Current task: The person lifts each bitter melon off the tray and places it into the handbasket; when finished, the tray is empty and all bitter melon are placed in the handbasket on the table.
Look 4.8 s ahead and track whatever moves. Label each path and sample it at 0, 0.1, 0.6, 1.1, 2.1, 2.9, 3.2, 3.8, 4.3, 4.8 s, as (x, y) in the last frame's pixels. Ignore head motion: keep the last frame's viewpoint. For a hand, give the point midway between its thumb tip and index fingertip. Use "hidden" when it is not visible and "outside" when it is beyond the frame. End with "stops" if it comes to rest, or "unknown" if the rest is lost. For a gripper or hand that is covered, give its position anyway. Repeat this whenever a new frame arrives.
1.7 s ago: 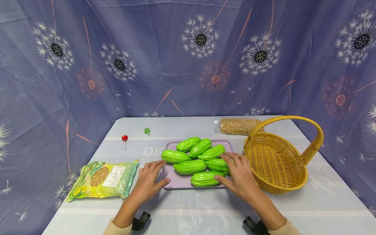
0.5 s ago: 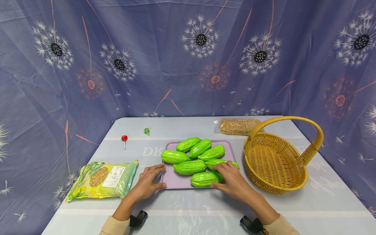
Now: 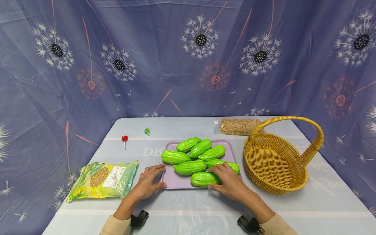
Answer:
green bitter melon: (207, 179) (207, 179) (207, 179) (214, 176) (254, 157) (274, 149) (272, 144) (271, 138) (268, 139) (266, 143)
right hand: (209, 180) (208, 180) (208, 181) (217, 177) (257, 159) (278, 150) (277, 146) (275, 138) (271, 140) (269, 144)

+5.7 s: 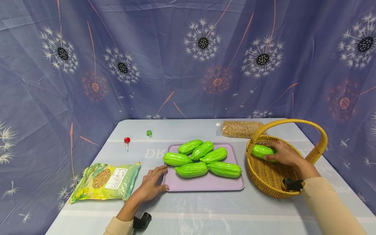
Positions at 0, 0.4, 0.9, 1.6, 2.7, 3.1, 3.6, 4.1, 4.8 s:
right hand: (266, 153) (268, 150) (271, 148) (269, 146) (266, 141) (263, 147) (256, 157) (236, 167) (224, 169)

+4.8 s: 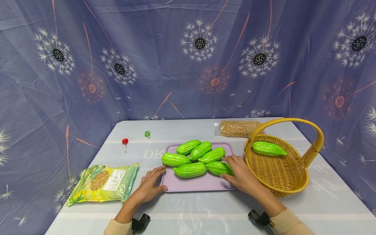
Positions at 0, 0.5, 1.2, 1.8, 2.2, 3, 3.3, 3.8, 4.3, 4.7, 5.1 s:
green bitter melon: (222, 168) (222, 169) (221, 170) (220, 171) (219, 170) (219, 172) (220, 171) (232, 165) (250, 161) (264, 160) (273, 158)
right hand: (223, 169) (223, 169) (224, 171) (223, 173) (222, 173) (222, 174) (225, 173) (237, 165) (257, 163) (272, 162) (281, 160)

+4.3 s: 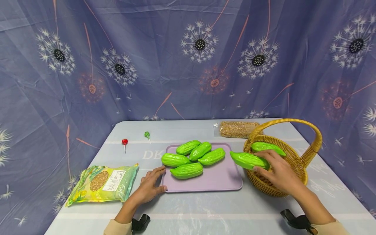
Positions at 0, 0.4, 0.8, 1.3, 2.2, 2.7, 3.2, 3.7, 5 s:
green bitter melon: (250, 161) (263, 160) (272, 158) (274, 158) (271, 159) stops
right hand: (256, 163) (271, 162) (280, 160) stops

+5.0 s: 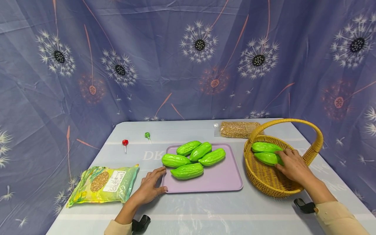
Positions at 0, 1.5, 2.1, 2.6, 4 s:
right hand: (278, 160) (259, 160) (236, 165) (221, 164) (213, 158)

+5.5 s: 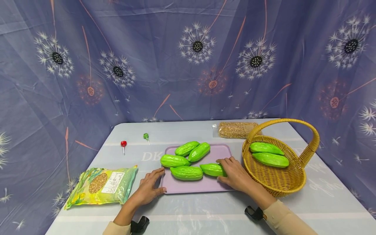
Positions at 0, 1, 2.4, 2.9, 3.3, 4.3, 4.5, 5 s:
green bitter melon: (216, 170) (223, 163) (261, 161) (267, 162) (270, 166) (272, 170) stops
right hand: (218, 172) (227, 165) (270, 163) (275, 164) (277, 169) (279, 172) stops

